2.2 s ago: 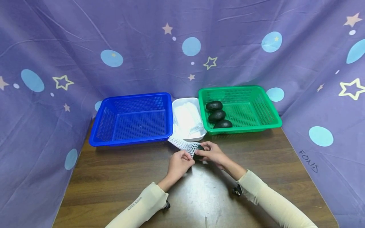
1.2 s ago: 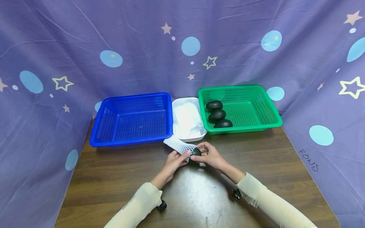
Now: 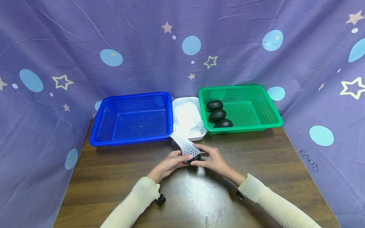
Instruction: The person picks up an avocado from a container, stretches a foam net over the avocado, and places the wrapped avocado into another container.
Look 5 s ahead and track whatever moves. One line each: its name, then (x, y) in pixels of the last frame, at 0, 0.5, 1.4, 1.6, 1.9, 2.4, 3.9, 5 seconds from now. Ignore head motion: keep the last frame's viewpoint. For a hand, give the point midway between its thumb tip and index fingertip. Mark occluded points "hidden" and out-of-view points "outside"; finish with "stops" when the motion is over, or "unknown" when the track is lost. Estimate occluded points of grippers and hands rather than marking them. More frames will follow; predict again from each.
dark avocado: (194, 157) (193, 155) (191, 154) (194, 155) (194, 151) (195, 150) (194, 146) (194, 143)
white foam net: (186, 146) (187, 143) (192, 144) (193, 143) (194, 142) stops
left hand: (188, 155) (189, 154) (185, 150) (188, 149) (189, 148) (184, 144) (186, 149) (190, 146)
right hand: (188, 155) (189, 153) (192, 153) (191, 153) (192, 152) (193, 150) stops

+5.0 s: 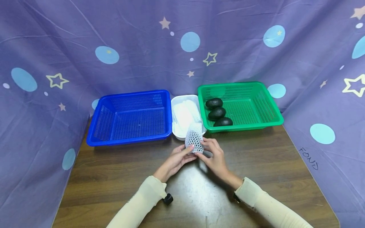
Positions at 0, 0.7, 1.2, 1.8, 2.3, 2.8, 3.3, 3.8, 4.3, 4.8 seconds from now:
dark avocado: (194, 142) (193, 140) (193, 139) (192, 136) (193, 133) (193, 133) (194, 128) (192, 132) (187, 126) (178, 116)
white foam net: (194, 139) (193, 138) (193, 138) (192, 136) (193, 133) (193, 133) (194, 128) (192, 132) (187, 126) (177, 116)
left hand: (189, 145) (188, 147) (184, 141) (183, 136) (183, 134) (184, 134) (183, 130) (184, 131) (179, 127) (170, 118)
right hand: (195, 149) (195, 151) (196, 141) (196, 134) (196, 130) (196, 129) (196, 126) (195, 128) (199, 114) (207, 95)

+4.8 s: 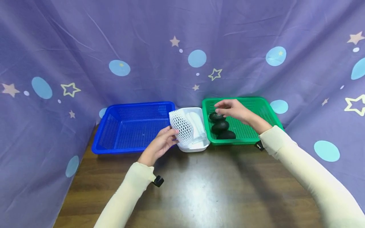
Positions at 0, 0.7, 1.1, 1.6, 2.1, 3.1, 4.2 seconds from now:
dark avocado: (182, 128) (162, 111) (154, 114) (156, 119) (156, 123) stops
white foam net: (181, 127) (162, 110) (154, 113) (156, 118) (156, 122) stops
left hand: (175, 129) (156, 110) (150, 112) (152, 116) (153, 119) stops

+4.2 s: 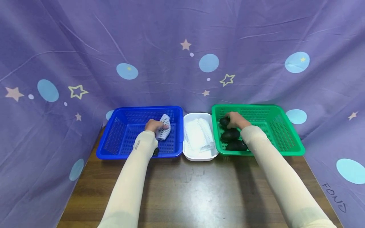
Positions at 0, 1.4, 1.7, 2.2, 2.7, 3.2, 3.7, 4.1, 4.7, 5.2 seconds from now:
dark avocado: (226, 122) (233, 119) (233, 120) (229, 133) (215, 164) (213, 173) (212, 176) stops
left hand: (159, 127) (166, 117) (176, 115) (190, 124) (191, 126) (190, 126) (193, 129) (195, 130) (198, 132) (199, 131)
right hand: (222, 122) (227, 118) (226, 120) (221, 132) (208, 163) (206, 173) stops

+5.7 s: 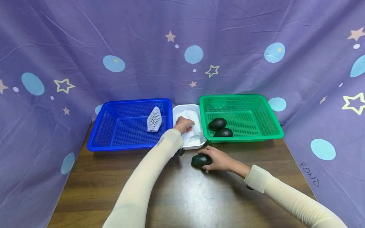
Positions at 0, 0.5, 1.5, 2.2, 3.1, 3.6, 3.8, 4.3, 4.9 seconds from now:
white foam net: (193, 122) (193, 122) (192, 116) (189, 132) (187, 147) (184, 145) (184, 145) (184, 149) (182, 151)
left hand: (186, 124) (185, 125) (184, 121) (180, 138) (177, 155) (175, 153) (175, 152) (175, 156) (177, 158)
right hand: (196, 161) (196, 161) (196, 160) (197, 159) (196, 156) (193, 154) (188, 156) (182, 162) (181, 163)

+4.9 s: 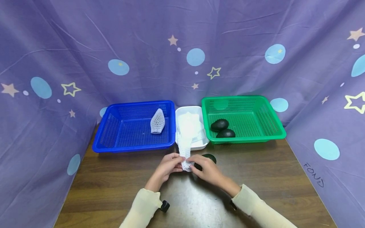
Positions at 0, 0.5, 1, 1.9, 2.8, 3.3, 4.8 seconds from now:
white foam net: (185, 151) (183, 152) (183, 157) (183, 159) stops
left hand: (180, 159) (183, 166) (181, 175) (181, 168) (180, 164) (183, 166) (178, 166)

